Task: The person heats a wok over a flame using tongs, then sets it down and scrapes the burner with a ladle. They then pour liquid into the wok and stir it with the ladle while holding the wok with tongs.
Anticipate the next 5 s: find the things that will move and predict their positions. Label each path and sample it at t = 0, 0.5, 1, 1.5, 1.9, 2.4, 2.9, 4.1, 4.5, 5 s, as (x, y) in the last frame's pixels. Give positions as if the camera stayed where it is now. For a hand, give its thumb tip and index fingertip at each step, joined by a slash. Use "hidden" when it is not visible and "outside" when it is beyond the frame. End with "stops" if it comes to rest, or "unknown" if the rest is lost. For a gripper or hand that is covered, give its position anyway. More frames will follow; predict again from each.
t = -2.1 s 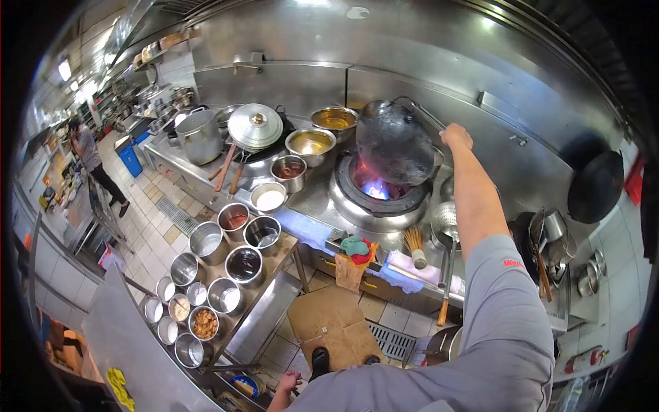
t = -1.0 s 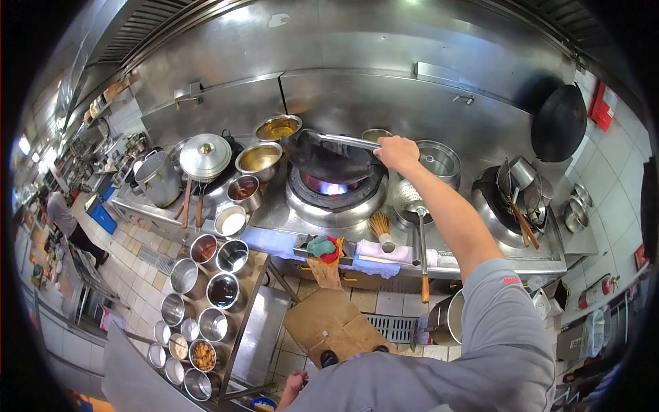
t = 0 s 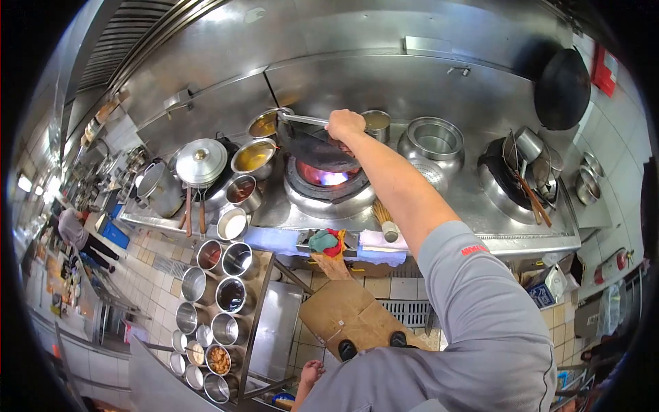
black two-handled wok: (315, 146) (317, 150) (314, 152) (316, 152) (316, 152) (316, 152) (316, 152) (316, 165) (325, 161) (333, 168)
long steel tongs: (311, 121) (301, 132) (301, 132) (319, 127) (351, 303) (435, 337) (383, 247) (332, 123) (360, 112) (391, 124)
left hand: (318, 359)/(319, 358) (321, 365)/(322, 365) (321, 368)/(322, 369) (322, 362)/(322, 361) (320, 363)/(318, 366) (366, 332)/(363, 332) (341, 365)/(339, 367) (338, 361)/(337, 361) (338, 367)/(339, 366) (334, 364)/(333, 363)
right hand: (326, 125)/(336, 121) (321, 136)/(331, 131) (320, 135)/(331, 132) (340, 138)/(355, 126) (381, 321)/(384, 321) (441, 341)/(449, 349) (380, 247)/(390, 233) (362, 116)/(367, 107) (386, 105)/(392, 97) (418, 125)/(425, 117)

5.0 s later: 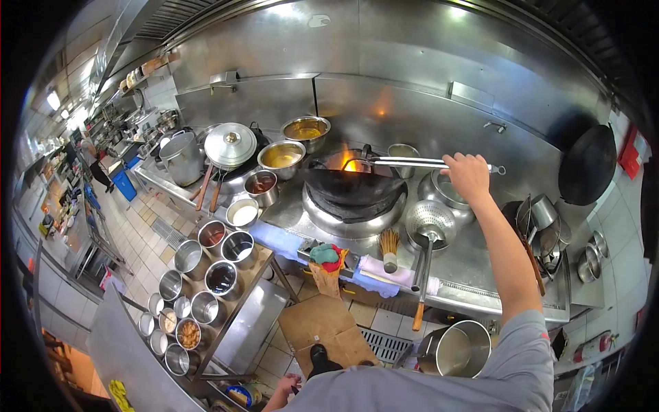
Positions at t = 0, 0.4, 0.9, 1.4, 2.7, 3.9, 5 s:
long steel tongs: (420, 162) (408, 166) (404, 169) (403, 171) (396, 164) (405, 164) (395, 171)
left hand: (299, 373)/(299, 372) (294, 358)/(294, 359) (274, 346)/(274, 346) (281, 335)/(283, 334) (276, 326)/(277, 324) (283, 356)/(286, 357) (255, 327)/(257, 330)
right hand: (444, 169)/(453, 163) (440, 178)/(444, 164) (433, 184)/(439, 169) (432, 187)/(438, 171) (423, 176)/(430, 164) (433, 177)/(436, 162) (422, 187)/(428, 174)

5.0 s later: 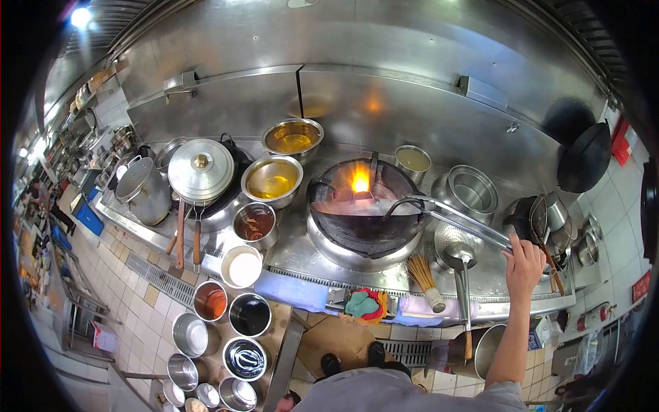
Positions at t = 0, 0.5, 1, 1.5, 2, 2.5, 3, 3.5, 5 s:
black two-handled wok: (367, 220) (368, 215) (367, 215) (366, 218) (366, 222) (363, 218) (358, 223) (357, 214) (418, 195)
long steel tongs: (472, 225) (475, 212) (473, 215) (474, 220) (473, 220) (470, 214) (467, 220) (461, 194) (480, 177)
right hand: (507, 248)/(515, 233) (512, 235)/(519, 219) (512, 237)/(518, 222) (511, 242)/(519, 225) (511, 241)/(518, 225) (505, 238)/(512, 222) (503, 245)/(510, 229) (504, 219)/(510, 203) (509, 190)/(514, 175)

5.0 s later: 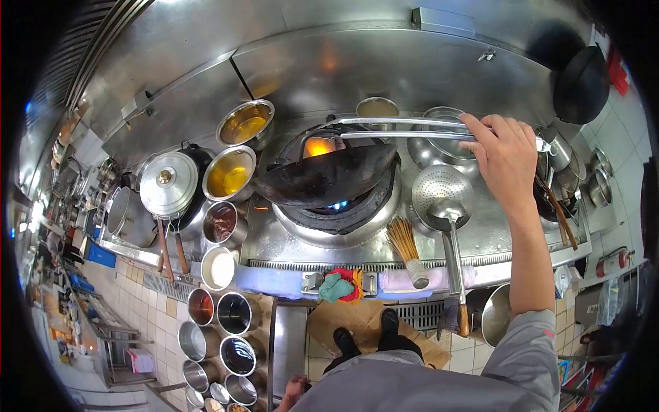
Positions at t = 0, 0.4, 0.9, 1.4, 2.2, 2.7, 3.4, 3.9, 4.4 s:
black two-handled wok: (325, 174) (317, 193) (299, 213) (296, 214) (299, 209) (301, 207) stops
long steel tongs: (417, 129) (419, 160) (421, 214) (419, 212) (420, 207) (421, 203) (419, 194) stops
left hand: (304, 375)/(306, 374) (305, 375)/(309, 374) (302, 372)/(304, 372) (301, 371)/(303, 370) (301, 376)/(301, 374) (309, 371)/(309, 367) (300, 365)/(300, 363) stops
right hand: (470, 139)/(472, 115) (476, 178)/(479, 153) (482, 248)/(490, 225) (478, 247)/(488, 224) (475, 241)/(484, 220) (477, 239)/(485, 217) (476, 225)/(483, 201) stops

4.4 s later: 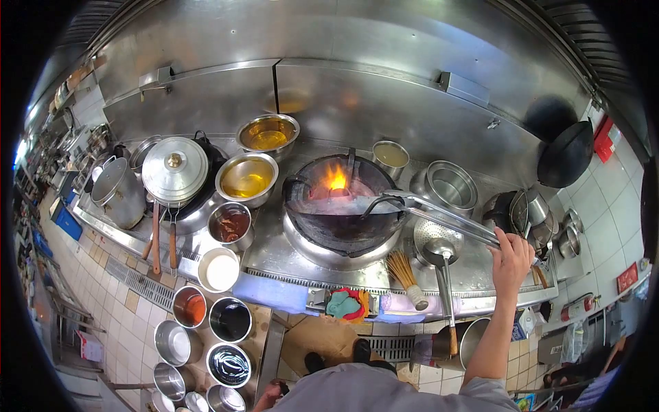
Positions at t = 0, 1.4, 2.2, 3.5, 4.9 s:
black two-handled wok: (344, 217) (345, 220) (344, 220) (381, 229) (352, 215)
long steel tongs: (455, 219) (457, 225) (458, 227) (449, 316) (318, 258)
left hand: (284, 382)/(285, 378) (286, 382)/(285, 379) (289, 386)/(286, 383) (311, 399)/(311, 397) (282, 409)/(285, 409)
right hand: (493, 244)/(501, 228) (497, 252)/(504, 233) (496, 253)/(503, 237) (469, 357)/(480, 340) (336, 277)/(336, 274)

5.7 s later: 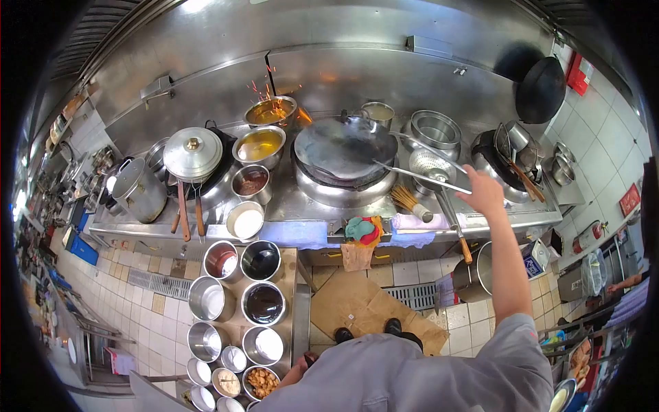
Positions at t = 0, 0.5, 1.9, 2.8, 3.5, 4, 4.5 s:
long steel tongs: (430, 168) (399, 188) (366, 207) (447, 329) (450, 318) (459, 310) (447, 300)
left hand: (318, 352)/(321, 352) (314, 350)/(316, 351) (315, 357)/(316, 358) (318, 343)/(321, 344) (395, 319)/(392, 317) (364, 347)/(361, 346) (389, 338)/(384, 338)
right hand: (461, 193)/(467, 164) (416, 203)/(422, 181) (366, 242)/(366, 236) (441, 336)/(439, 347) (455, 324)/(459, 330) (463, 317)/(472, 323) (454, 307)/(464, 315)

